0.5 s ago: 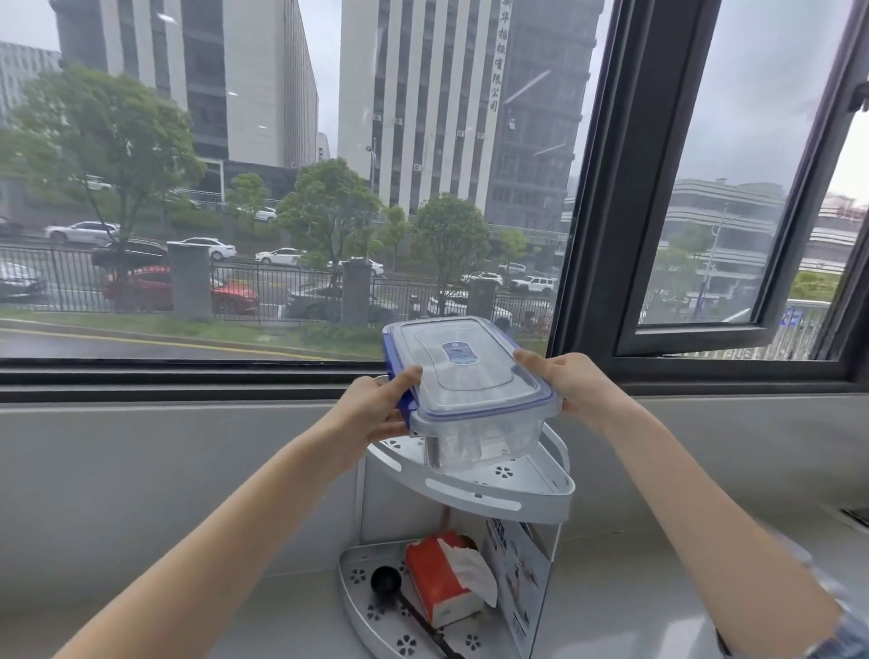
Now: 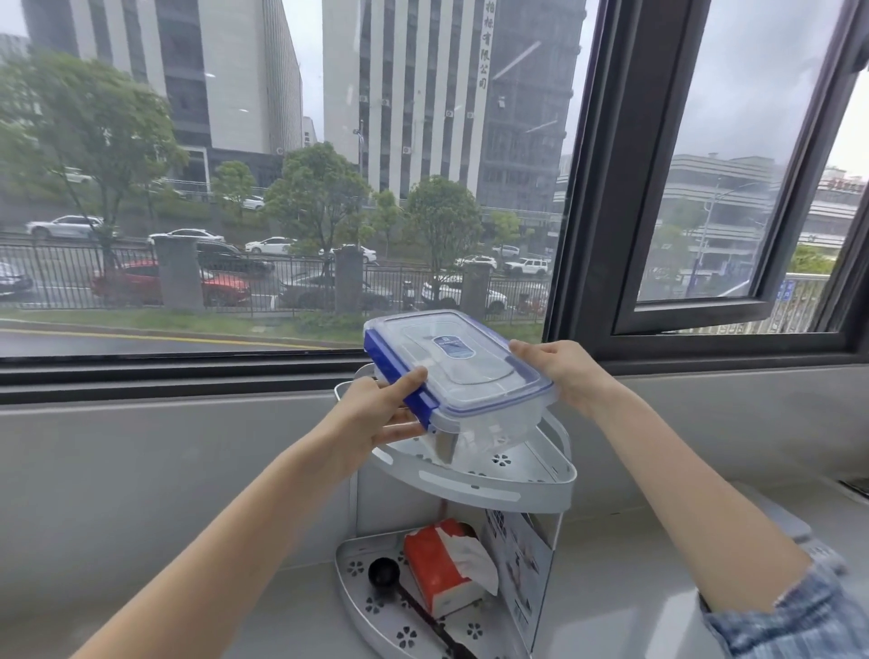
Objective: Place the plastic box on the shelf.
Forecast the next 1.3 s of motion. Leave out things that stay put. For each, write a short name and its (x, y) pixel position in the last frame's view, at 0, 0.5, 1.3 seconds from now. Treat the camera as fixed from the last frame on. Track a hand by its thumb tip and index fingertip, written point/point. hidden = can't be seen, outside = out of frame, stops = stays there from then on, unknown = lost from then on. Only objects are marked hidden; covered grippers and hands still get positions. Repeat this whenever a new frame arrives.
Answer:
clear plastic box with blue-clip lid: (459, 380) (464, 387) (461, 398)
left hand: (428, 370)/(427, 388) (443, 378)/(443, 395) (439, 406)/(441, 419)
right hand: (504, 342)/(511, 366) (508, 345)/(512, 357) (522, 341)/(518, 359)

